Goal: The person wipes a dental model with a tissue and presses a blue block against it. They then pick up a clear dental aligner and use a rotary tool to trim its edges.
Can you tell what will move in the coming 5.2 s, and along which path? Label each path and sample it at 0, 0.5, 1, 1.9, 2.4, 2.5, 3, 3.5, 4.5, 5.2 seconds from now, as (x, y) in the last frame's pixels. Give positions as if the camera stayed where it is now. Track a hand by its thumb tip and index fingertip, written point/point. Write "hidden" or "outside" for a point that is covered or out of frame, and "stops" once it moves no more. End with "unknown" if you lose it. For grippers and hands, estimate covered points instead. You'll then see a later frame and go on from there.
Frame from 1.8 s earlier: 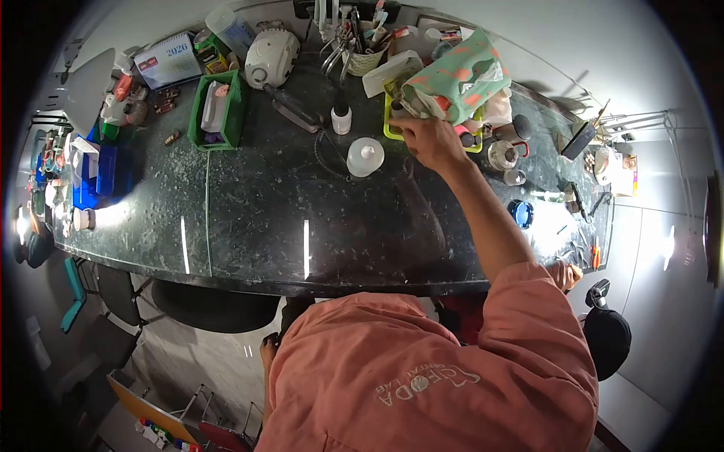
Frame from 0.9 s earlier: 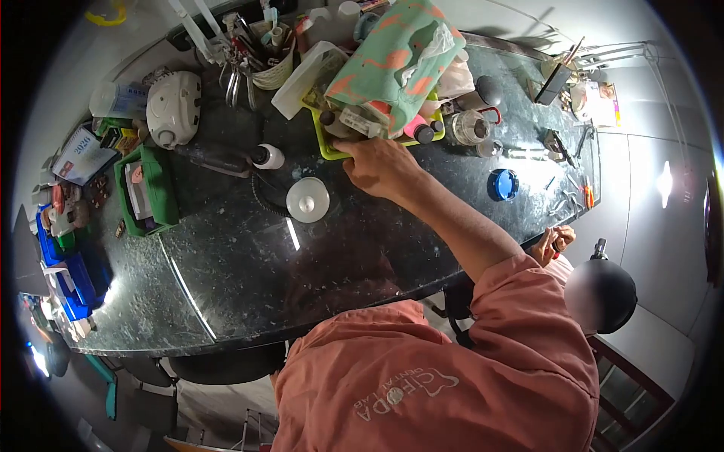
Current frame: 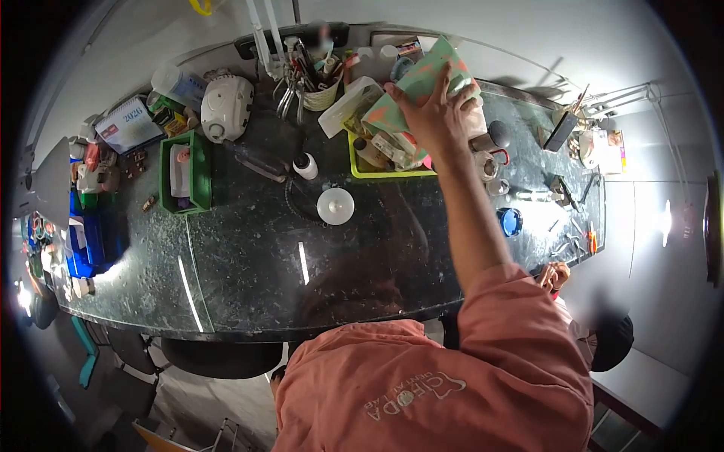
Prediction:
green tissue pack with orange pattern: (416, 93) (462, 73) (500, 161) (425, 266) (425, 266) (425, 266) (409, 257) (426, 249) (522, 118) (455, 70)
clear plastic bag with yellow contents and white tissue: (352, 107) (352, 107) (352, 107) (358, 99) (349, 39) (345, 15) (321, 25) (303, 71) (379, 99) (446, 116)
small clear rectangular box: (390, 148) (390, 148) (390, 148) (403, 197) hidden hidden hidden hidden hidden hidden
left hand: (287, 367)/(288, 363) (284, 376)/(286, 372) (274, 375)/(277, 373) (372, 121)/(345, 95) (360, 50)/(332, 42) (361, 24)/(329, 15) (343, 36)/(306, 27) (311, 94)/(278, 78) (376, 141)/(351, 111) (434, 171)/(428, 138)
right hand: (390, 95)/(447, 66) (466, 37)/(509, 16) (521, 181)/(529, 102) (403, 202)/(405, 190) (412, 180)/(419, 177) (422, 152)/(430, 146) (408, 281)/(434, 226) (437, 278)/(439, 211) (520, 117)/(539, 87) (458, 88)/(487, 49)

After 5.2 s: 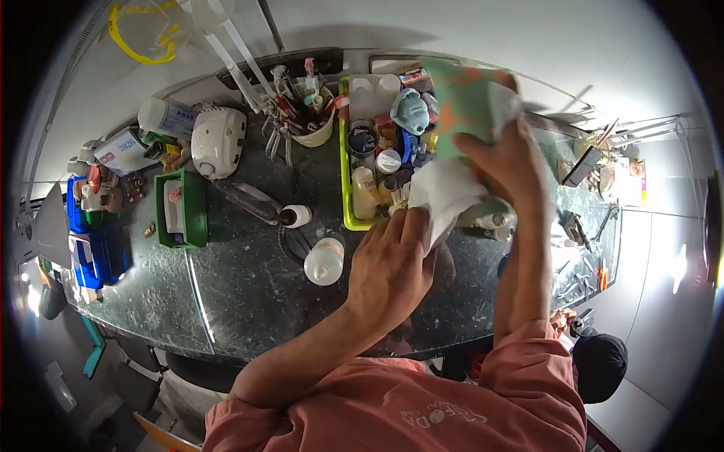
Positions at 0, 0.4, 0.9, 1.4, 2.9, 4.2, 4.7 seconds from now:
green tissue pack with orange pattern: (466, 111) (396, 113) (438, 135) (438, 135) (438, 135) hidden hidden
clear plastic bag with yellow contents and white tissue: (443, 194) (395, 199) (369, 197) (373, 199) outside hidden hidden
blue articulating paper piece: hidden hidden hidden hidden (209, 447) (97, 332) (94, 309)
left hand: (426, 248)/(421, 215) (402, 246)/(392, 215) (393, 234)/(375, 205) (409, 250)/(376, 212) outside/(206, 450) (93, 351)/(96, 351) (95, 351)/(99, 348)
right hand: (467, 137)/(507, 84) (389, 115)/(400, 65) (371, 127)/(369, 122) (362, 128)/(360, 121) outside/(208, 449) (95, 333)/(96, 332) (93, 310)/(94, 308)

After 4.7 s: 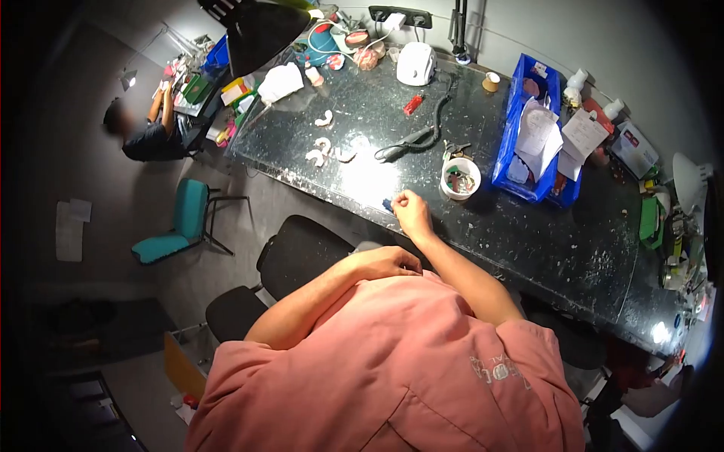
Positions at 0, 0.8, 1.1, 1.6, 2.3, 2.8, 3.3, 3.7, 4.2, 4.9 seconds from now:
blue articulating paper piece: (388, 205) hidden hidden (345, 171) stops
black padded chair: (292, 262) (438, 299) hidden hidden hidden hidden hidden hidden hidden hidden
left hand: (417, 279)/(417, 277) (376, 228)/(383, 224) (329, 200)/(336, 201) (320, 169)/(316, 169) (279, 124)/(281, 120) (282, 133)/(283, 129) (287, 132)/(289, 131) (315, 125)/(324, 110) (320, 126)/(322, 110) (309, 150)/(312, 146)
right hand: (394, 204)/(397, 204) (426, 312)/(425, 303) (374, 265)/(371, 274) (348, 239)/(352, 241) (363, 247)/(367, 247) (354, 242)/(359, 241) (339, 208)/(344, 204) (361, 188)/(366, 184) (343, 137)/(344, 133) (351, 168)/(351, 163)

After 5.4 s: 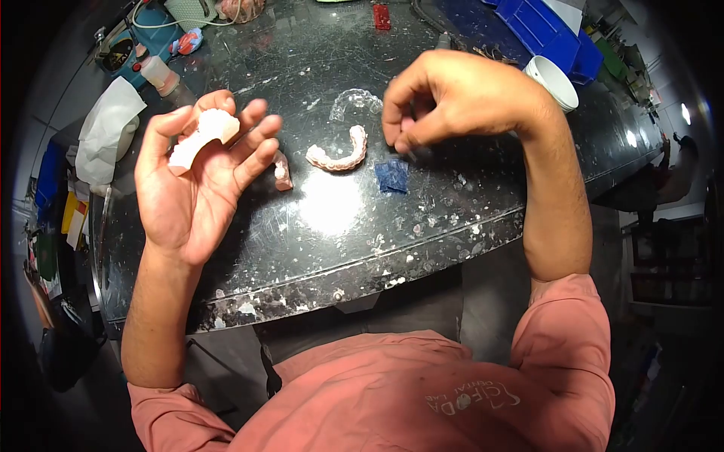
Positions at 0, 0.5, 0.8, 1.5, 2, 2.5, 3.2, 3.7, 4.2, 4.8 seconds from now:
blue articulating paper piece: (391, 176) (391, 176) (382, 188) (377, 190) (373, 184) (370, 174) (360, 139) (344, 121) (316, 127) (319, 128)
pale pink dental arch model: (207, 133) (219, 115) (207, 113) (210, 108) (194, 114) (171, 131) (203, 98) (249, 120) (227, 109) (212, 105)
left hand: (188, 104)/(235, 93) (181, 97)/(259, 88) (172, 108)/(249, 84) (169, 123)/(242, 77) (153, 115)/(230, 67) (155, 120)/(222, 80) (160, 113)/(237, 67) (190, 121)/(277, 92) (177, 119)/(252, 77) (170, 122)/(235, 75)
right hand: (407, 148)/(407, 142) (418, 155)/(417, 149) (414, 172)/(413, 162) (404, 159)/(401, 154) (386, 161)/(394, 156) (381, 155)/(380, 154) (373, 130)/(380, 121) (355, 110)/(345, 98) (311, 80)/(299, 70) (324, 114)/(319, 103)

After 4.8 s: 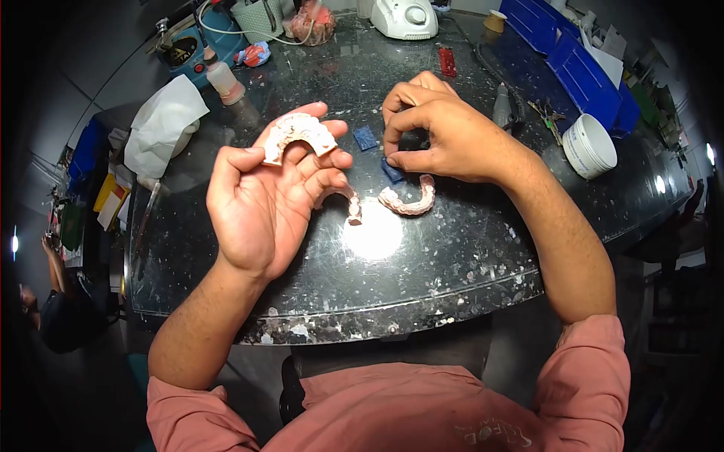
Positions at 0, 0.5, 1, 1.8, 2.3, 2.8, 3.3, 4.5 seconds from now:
blue articulating paper piece: (393, 171) (337, 174) (341, 164) (333, 174) (322, 163) (264, 131) (314, 157) (313, 147)
pale pink dental arch model: (299, 132) (321, 179) (317, 152) (373, 190) (361, 184) (295, 127) (354, 166) (338, 125)
clear dental aligner: hidden hidden hidden hidden hidden (419, 128) (342, 146) (336, 126)
left hand: (258, 142)/(324, 107) (278, 160)/(350, 115) (298, 125)/(353, 127) (304, 160)/(385, 160) (289, 156)/(373, 158) (242, 136)/(311, 107) (285, 161)/(355, 145) (284, 122)/(337, 116)
right hand: (399, 158)/(395, 146) (358, 164)/(366, 153) (356, 159)/(348, 136) (351, 164)/(353, 158) (352, 140)/(355, 109) (429, 127)/(439, 122) (361, 146)/(340, 128) (353, 112)/(358, 170)

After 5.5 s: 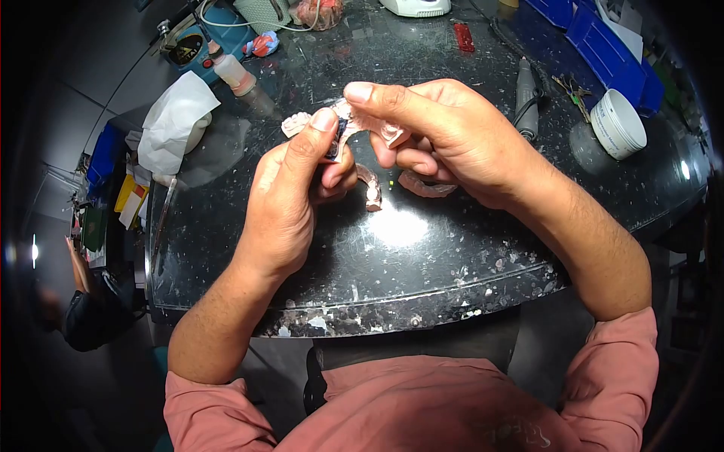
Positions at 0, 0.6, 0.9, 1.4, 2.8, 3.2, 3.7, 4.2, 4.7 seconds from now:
blue articulating paper piece: (335, 136) (319, 104) (342, 117) hidden (340, 123) (350, 146) (353, 121) (356, 147) (361, 148)
pale pink dental arch model: (364, 121) (355, 100) (365, 136) (340, 135) (376, 131) (376, 152) (357, 157) (384, 167) (377, 164)
clear dental aligner: (358, 115) (347, 92) (360, 120) hidden (437, 97) (434, 96) (426, 94) hidden hidden
left hand: (315, 112)/(334, 179) (259, 116)/(355, 110) (289, 110)/(368, 115) (299, 116)/(384, 127) (298, 116)/(381, 108) (307, 130)/(369, 112) (292, 135)/(375, 122) (319, 145)/(398, 134) (332, 139)/(391, 129)
right hand: (361, 90)/(386, 157) (367, 71)/(379, 164) (380, 114)/(391, 108) (363, 145)/(365, 117) (429, 96)/(416, 77) (378, 140)/(366, 119) (380, 112)/(367, 100) (380, 130)/(382, 96) (385, 112)/(386, 99)

